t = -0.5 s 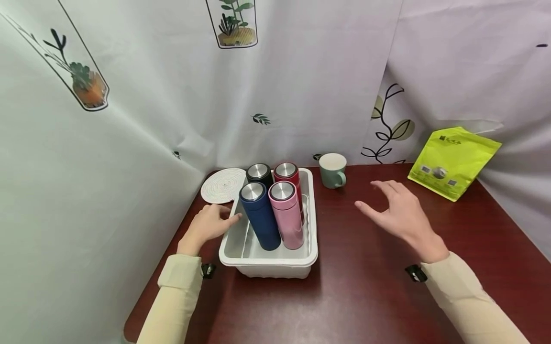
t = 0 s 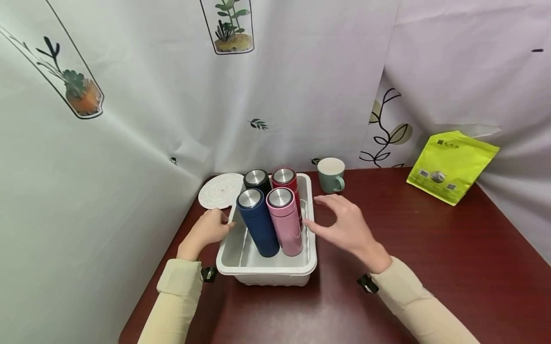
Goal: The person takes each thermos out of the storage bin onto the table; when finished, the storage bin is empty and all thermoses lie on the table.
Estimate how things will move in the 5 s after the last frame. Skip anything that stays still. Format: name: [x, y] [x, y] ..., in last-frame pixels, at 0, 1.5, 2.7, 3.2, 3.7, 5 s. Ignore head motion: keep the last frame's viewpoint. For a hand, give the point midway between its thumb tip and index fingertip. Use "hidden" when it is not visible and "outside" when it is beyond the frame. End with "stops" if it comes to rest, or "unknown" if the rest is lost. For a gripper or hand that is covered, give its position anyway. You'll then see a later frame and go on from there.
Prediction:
pink thermos: [285, 222] [287, 220] [304, 185] [331, 170] [336, 178] [330, 195]
right hand: [308, 212] [282, 213] [310, 175] [344, 156] [344, 168] [342, 187]

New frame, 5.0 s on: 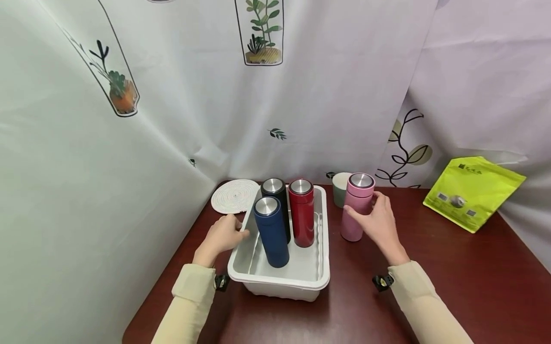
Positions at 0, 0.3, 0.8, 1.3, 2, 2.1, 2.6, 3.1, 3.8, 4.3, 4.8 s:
red thermos: [302, 213] [302, 213] [302, 213] [302, 212] [305, 216] [305, 215] [305, 210] [315, 205] [346, 198] [368, 203] [375, 215]
right hand: [360, 201] [354, 210] [316, 205] [297, 204] [300, 207] [300, 206] [302, 204] [314, 200] [347, 196] [368, 201] [377, 209]

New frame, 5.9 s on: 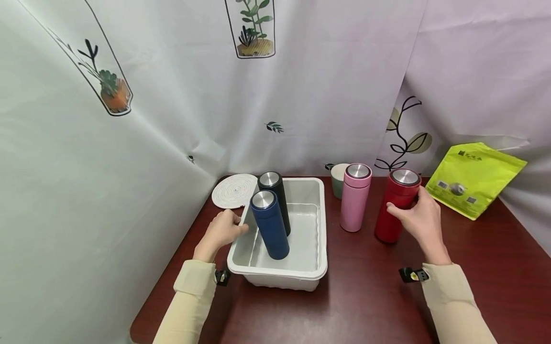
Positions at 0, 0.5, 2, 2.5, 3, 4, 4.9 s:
right hand: [399, 197] [402, 193] [380, 196] [339, 200] [299, 209] [270, 218] [267, 224]

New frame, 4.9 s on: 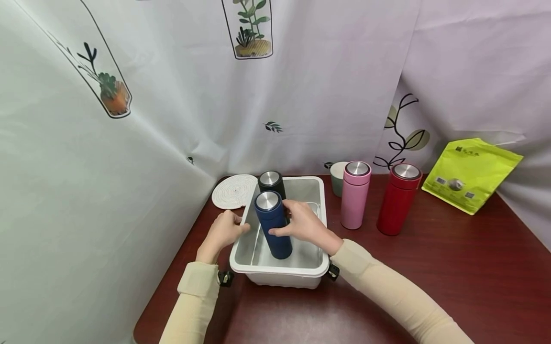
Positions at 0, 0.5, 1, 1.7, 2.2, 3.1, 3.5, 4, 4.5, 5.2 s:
blue thermos: [274, 225] [279, 226] [284, 219] [296, 202] [304, 194] [336, 180] [353, 179] [368, 188] [377, 199] [386, 211]
right hand: [268, 223] [273, 220] [280, 215] [294, 194] [305, 187] [340, 173] [357, 172] [373, 179] [382, 191] [390, 204]

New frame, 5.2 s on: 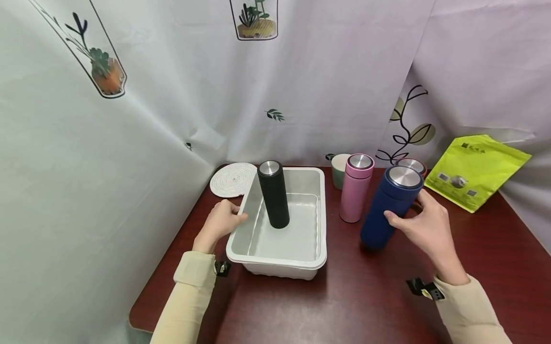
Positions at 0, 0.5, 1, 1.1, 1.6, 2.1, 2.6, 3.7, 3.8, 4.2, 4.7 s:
blue thermos: [388, 207] [401, 212] [411, 212] [414, 212] [431, 208] [443, 203] [448, 202] stops
right hand: [393, 201] [407, 206] [418, 205] [421, 206] [439, 204] [452, 199] [457, 198] [456, 211] [447, 212] [418, 207] [391, 201]

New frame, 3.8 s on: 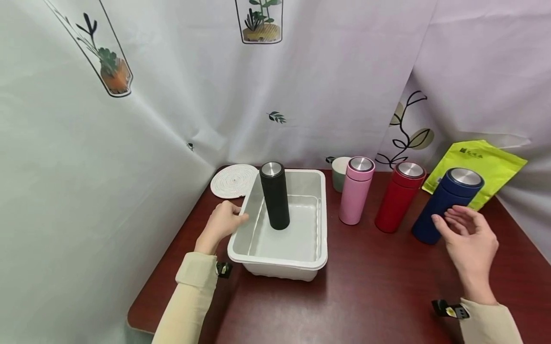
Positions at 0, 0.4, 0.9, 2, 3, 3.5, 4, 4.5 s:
right hand: [446, 214] [417, 209] [391, 203] [351, 191] [308, 187] [292, 188] [281, 188] [273, 192]

